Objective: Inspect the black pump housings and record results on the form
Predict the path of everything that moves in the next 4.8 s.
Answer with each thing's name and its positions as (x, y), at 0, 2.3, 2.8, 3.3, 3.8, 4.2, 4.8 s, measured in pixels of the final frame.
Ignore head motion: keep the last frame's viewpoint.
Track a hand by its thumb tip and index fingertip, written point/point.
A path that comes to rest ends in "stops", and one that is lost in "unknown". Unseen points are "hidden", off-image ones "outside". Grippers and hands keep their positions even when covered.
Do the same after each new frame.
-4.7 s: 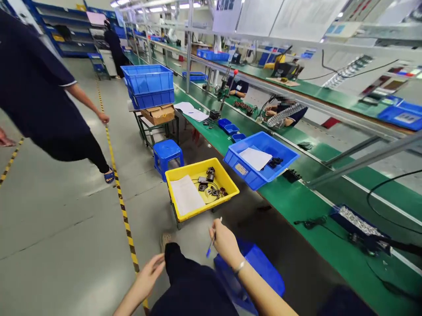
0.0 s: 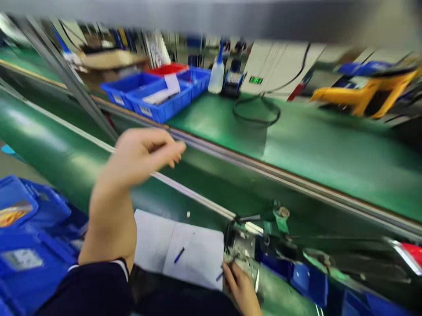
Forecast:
right hand: (220, 263)/(220, 266) outside outside outside outside outside outside

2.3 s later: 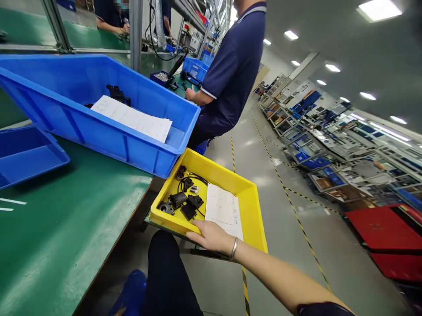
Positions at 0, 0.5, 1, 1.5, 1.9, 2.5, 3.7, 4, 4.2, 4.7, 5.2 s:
black pump housing: (177, 200) (179, 201) (184, 193) (191, 196) (193, 194) (35, 303) hidden hidden hidden hidden hidden
black pump housing: (166, 208) (166, 208) (166, 208) (166, 208) (173, 201) (182, 192) outside outside outside hidden hidden
yellow plastic tray: (210, 204) (223, 207) (223, 207) (223, 207) (223, 207) (223, 207) hidden hidden hidden hidden hidden
right hand: (189, 233)/(190, 227) (182, 203)/(178, 193) (184, 201)/(182, 189) (190, 205)/(189, 191) (195, 187)/(182, 186) (183, 200)/(181, 186) unknown

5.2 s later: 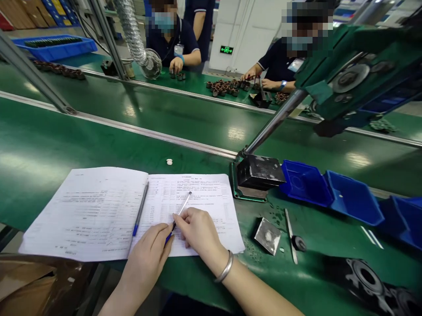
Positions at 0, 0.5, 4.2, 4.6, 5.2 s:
clear pen with blue cap: (178, 217) (193, 213) hidden (168, 199) (168, 199)
left hand: (170, 238)/(175, 228) (158, 224)/(148, 202) unknown
right hand: (174, 214)/(179, 226) (188, 207)/(191, 216) unknown

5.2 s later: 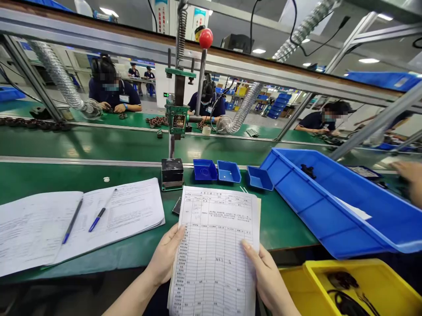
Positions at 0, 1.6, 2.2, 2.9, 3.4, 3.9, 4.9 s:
stack of paper forms: (216, 253) hidden (147, 227) (148, 226) (145, 228) stops
clear pen with blue cap: (103, 210) (103, 210) (103, 210) (103, 210) (103, 210) (103, 210) (109, 196)
left hand: (185, 226)/(193, 219) (110, 224)/(105, 204) (111, 225)/(106, 204) (112, 223)/(107, 204) (110, 223)/(106, 204) (121, 225)/(119, 203) (89, 214)/(89, 206)

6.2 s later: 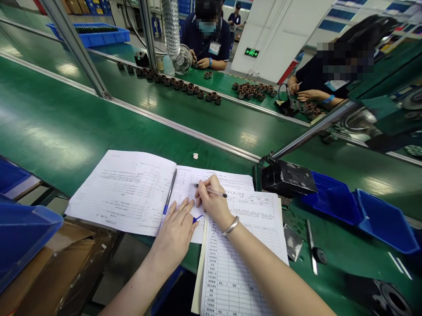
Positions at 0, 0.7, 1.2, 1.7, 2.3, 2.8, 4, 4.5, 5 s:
black pump housing: (377, 297) (377, 297) (377, 297) (377, 297) (377, 297) (377, 297) (377, 297) (377, 297) (376, 308)
stack of paper forms: (243, 256) (243, 256) (243, 256) (248, 270) (262, 279) (274, 304) outside (243, 294) (211, 240)
clear pen with blue cap: (210, 190) (208, 232) (179, 192) (175, 189) (175, 189) (175, 189) (175, 189) hidden hidden
left hand: (195, 222)/(195, 219) (186, 240)/(184, 248) (180, 204)/(173, 203) (211, 218)/(198, 198) (236, 234)/(220, 208) (235, 244)/(223, 218) outside/(247, 281) unknown
right hand: (200, 181)/(205, 189) (193, 239)/(203, 236) (238, 228)/(235, 216) (281, 225)/(280, 230) (324, 248)/(307, 250) (350, 274)/(327, 280) outside outside outside/(403, 301)

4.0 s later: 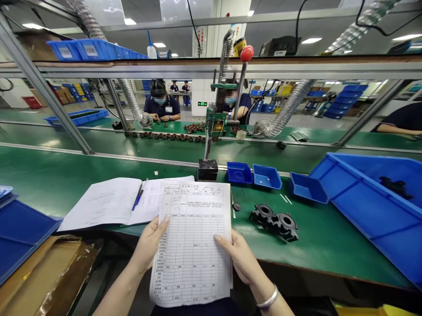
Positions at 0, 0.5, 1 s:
black pump housing: (286, 226) (286, 226) (275, 227)
stack of paper forms: (194, 242) (175, 223) (163, 211)
right hand: (216, 233)/(211, 228) (231, 217)/(226, 210) (261, 226)/(261, 205)

